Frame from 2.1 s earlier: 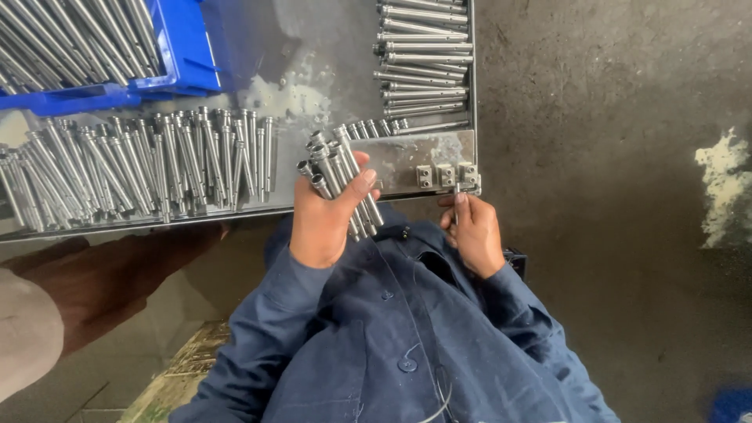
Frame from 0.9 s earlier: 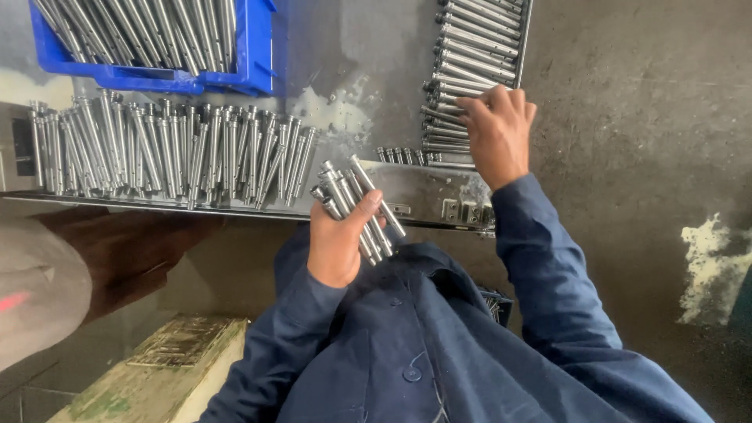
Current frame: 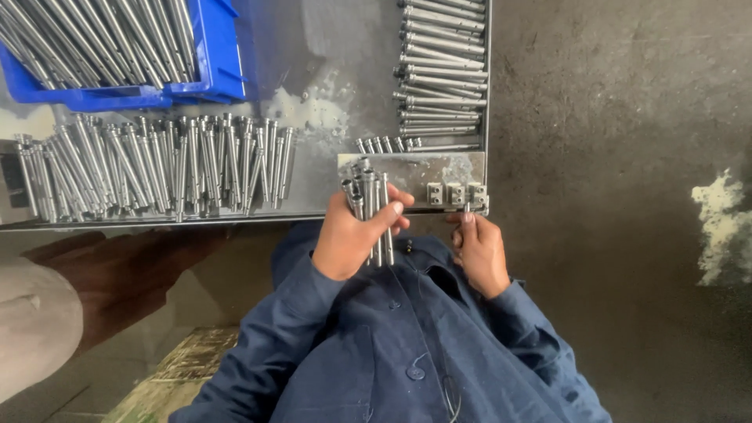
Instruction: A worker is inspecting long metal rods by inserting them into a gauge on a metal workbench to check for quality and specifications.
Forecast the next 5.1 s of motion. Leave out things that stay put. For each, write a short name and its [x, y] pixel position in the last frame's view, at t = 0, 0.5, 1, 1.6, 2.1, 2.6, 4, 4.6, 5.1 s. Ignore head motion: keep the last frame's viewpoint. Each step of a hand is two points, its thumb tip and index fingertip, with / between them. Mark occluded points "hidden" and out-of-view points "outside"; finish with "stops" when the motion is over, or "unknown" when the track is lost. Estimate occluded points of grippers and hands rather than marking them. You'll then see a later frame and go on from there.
bundle of steel rods: [370, 209] [367, 204] [349, 209] [333, 209] [358, 205] [384, 200] [361, 198] [361, 198] [368, 199]
steel rod: [465, 230] [499, 187] [452, 173] [461, 167] hidden hidden hidden hidden hidden
steel rod: hidden hidden hidden [368, 198] [407, 207] [478, 221] [484, 190] [483, 237] [479, 235]
left hand: [403, 206]/[402, 194] [395, 201]/[392, 192] [373, 191]/[368, 185] [364, 187]/[350, 183] [400, 196]/[390, 189] [412, 199]/[410, 179] [383, 191]/[373, 173] [387, 185]/[376, 169] [393, 187]/[384, 170]
right hand: [469, 216]/[447, 221] [484, 183]/[491, 180] [428, 169]/[452, 163] [438, 155]/[444, 140] [468, 68]/[463, 84] [482, 215]/[461, 222] [485, 183]/[472, 188] [483, 218]/[468, 225] [480, 212]/[456, 230]

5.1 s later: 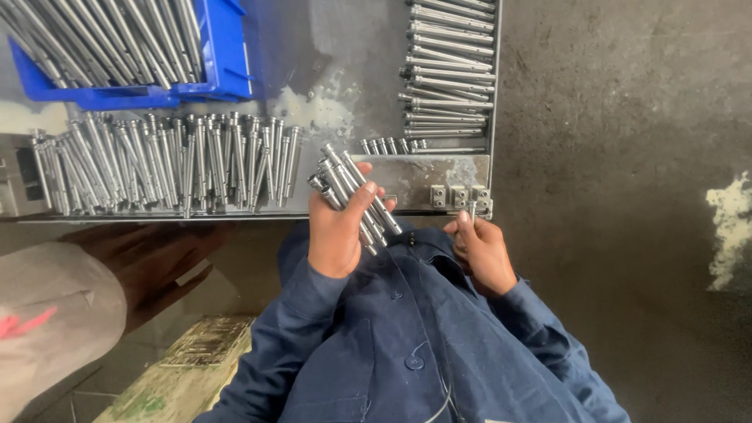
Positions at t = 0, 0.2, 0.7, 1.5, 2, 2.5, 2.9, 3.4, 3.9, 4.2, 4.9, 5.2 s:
bundle of steel rods: [351, 197] [346, 199] [349, 196] [338, 198] [318, 201] [333, 200] [351, 203] [353, 207] [359, 200] [353, 199] [343, 197] [346, 201]
steel rod: [469, 235] [470, 234] [470, 238] [437, 218] hidden hidden hidden hidden hidden hidden hidden hidden
steel rod: hidden hidden hidden hidden hidden [355, 189] [393, 195] [475, 228] [485, 229] [488, 232] [507, 194] [491, 180]
left hand: [376, 186]/[369, 168] [371, 187]/[363, 170] [375, 185]/[367, 168] [359, 186]/[350, 169] [334, 178]/[333, 168] [350, 181]/[345, 170] [382, 200]/[382, 194] [384, 199]/[381, 189] [388, 190]/[385, 180] [384, 190]/[378, 180] [369, 191]/[363, 179] [374, 191]/[370, 180]
right hand: [470, 212]/[446, 229] [486, 212]/[450, 238] [476, 217]/[451, 235] [424, 218]/[423, 215] outside [228, 42]/[234, 29] [375, 184]/[390, 126] [478, 218]/[457, 216] [491, 203]/[460, 215] [493, 199]/[464, 215] [496, 193]/[483, 202] [470, 175]/[467, 162]

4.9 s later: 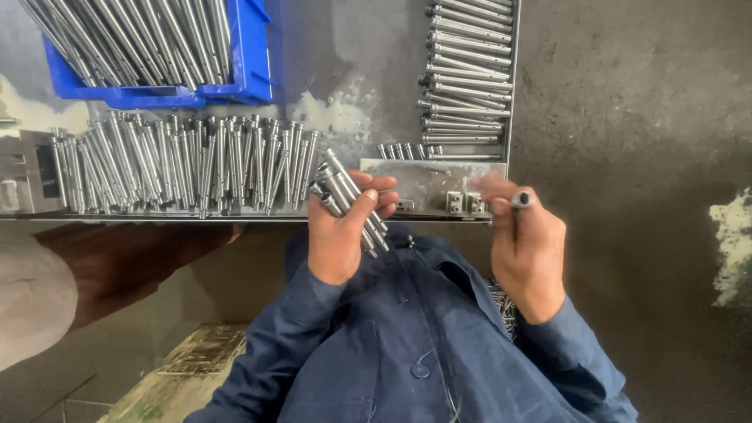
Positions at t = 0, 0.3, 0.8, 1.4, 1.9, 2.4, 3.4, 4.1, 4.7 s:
bundle of steel rods: [349, 201] [351, 204] [352, 206] [377, 205] [401, 201] [381, 196] [365, 201] [389, 202] [393, 203]
steel rod: [508, 200] [493, 184] [438, 173] hidden hidden hidden hidden hidden hidden
steel rod: hidden hidden hidden [408, 194] [482, 227] [489, 205] [463, 41] hidden hidden
steel rod: hidden hidden hidden hidden hidden hidden [402, 205] [501, 238] [496, 231]
left hand: [374, 195]/[368, 183] [379, 195]/[375, 185] [375, 192]/[371, 181] [414, 201]/[398, 186] [434, 194]/[432, 189] [400, 181]/[400, 176] [395, 184]/[395, 182] [418, 186]/[420, 182] [418, 184]/[419, 179]
right hand: [498, 198]/[484, 207] [474, 179]/[470, 168] [421, 171]/[432, 167] [462, 125]/[467, 113] [490, 224]/[466, 230] [483, 201]/[485, 199] [466, 55]/[452, 37] [513, 211]/[482, 212] [502, 205]/[471, 222]

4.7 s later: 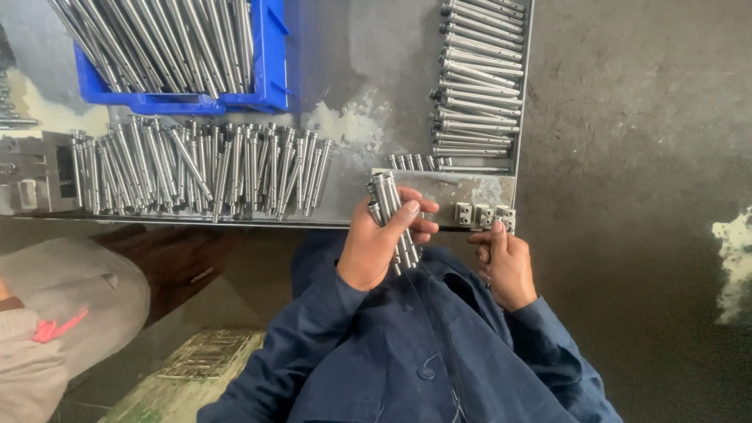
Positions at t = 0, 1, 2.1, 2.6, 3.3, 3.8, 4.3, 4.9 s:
bundle of steel rods: [392, 220] [393, 219] [376, 211] [357, 221] [409, 216] [393, 213] [393, 217] [373, 217]
steel rod: [493, 249] [498, 257] [475, 199] [452, 192] hidden hidden hidden hidden
steel rod: hidden hidden hidden [381, 208] [439, 210] [487, 248] [505, 224] [499, 198]
left hand: [416, 203]/[418, 198] [419, 205]/[419, 200] [402, 199]/[407, 192] [373, 192]/[376, 190] [440, 217]/[441, 212] [414, 192]/[418, 186] [408, 198]/[414, 191] [387, 192]/[391, 185]
right hand: [500, 223]/[469, 239] [504, 224]/[473, 240] [479, 199]/[491, 194] [455, 197]/[459, 184] [457, 208]/[455, 188] [493, 242]/[471, 251] [494, 228]/[506, 225] [485, 196]/[502, 185]

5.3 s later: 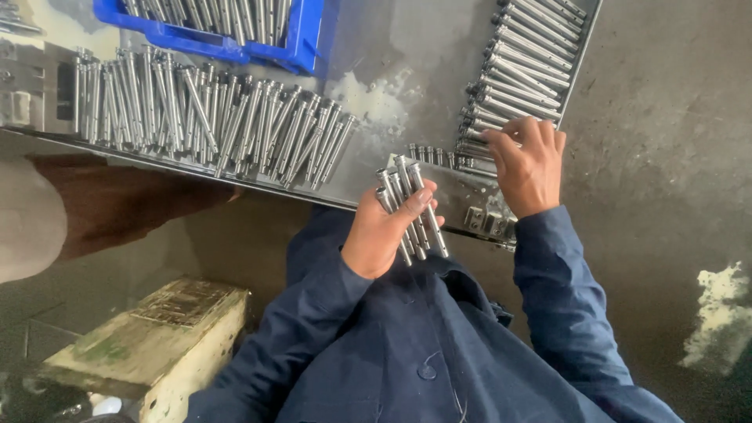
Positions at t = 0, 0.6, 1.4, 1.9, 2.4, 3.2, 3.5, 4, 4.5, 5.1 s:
bundle of steel rods: [405, 211] [460, 238] [444, 220] [448, 209] [430, 222] [436, 221] stops
steel rod: [430, 211] [502, 244] [508, 256] [515, 262] [517, 265] [513, 273] [509, 265] [521, 271] [509, 267] [514, 270]
left hand: [433, 193]/[434, 185] [494, 235]/[497, 232] [473, 206]/[480, 205] [468, 218]/[472, 217] [455, 228]/[447, 214] [444, 220]/[447, 211] [443, 222]/[446, 213] [448, 221]/[445, 213] stops
right hand: [492, 144]/[490, 139] [521, 247]/[500, 243] [516, 246]/[490, 242] [521, 239]/[494, 253] [525, 238]/[495, 260] [523, 243]/[497, 255] [515, 242]/[496, 260] [536, 256]/[505, 252] [520, 247]/[493, 247] [532, 248]/[494, 254]

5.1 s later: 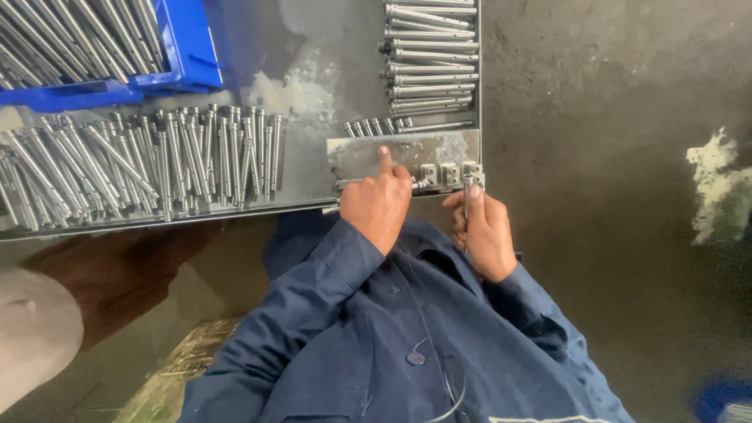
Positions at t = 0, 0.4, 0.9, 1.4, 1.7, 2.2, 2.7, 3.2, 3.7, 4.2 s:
bundle of steel rods: [381, 190] [378, 189] [377, 192] [377, 193] [379, 193] [383, 189] [390, 181] [305, 182] [311, 183] [320, 182]
steel rod: [468, 215] [467, 212] [472, 213] [466, 213] [465, 214] [468, 202] [472, 173] [433, 136] [459, 84] [429, 95]
steel rod: hidden hidden hidden hidden hidden hidden hidden hidden [318, 159] [333, 161]
left hand: [392, 186]/[386, 178] [395, 184]/[388, 179] [395, 186]/[386, 182] [395, 186]/[386, 179] [396, 185]/[387, 186] [394, 184]/[390, 184] [407, 182]/[400, 170] [309, 149]/[319, 154] [309, 145]/[322, 142] [329, 145]/[339, 144]
right hand: [477, 188]/[444, 206] [469, 183]/[446, 198] [493, 193]/[451, 216] [470, 190]/[447, 206] [468, 187]/[444, 207] [474, 177]/[459, 208] [467, 179]/[452, 172] [425, 134]/[432, 128] [453, 100]/[444, 88] [421, 97]/[429, 91]

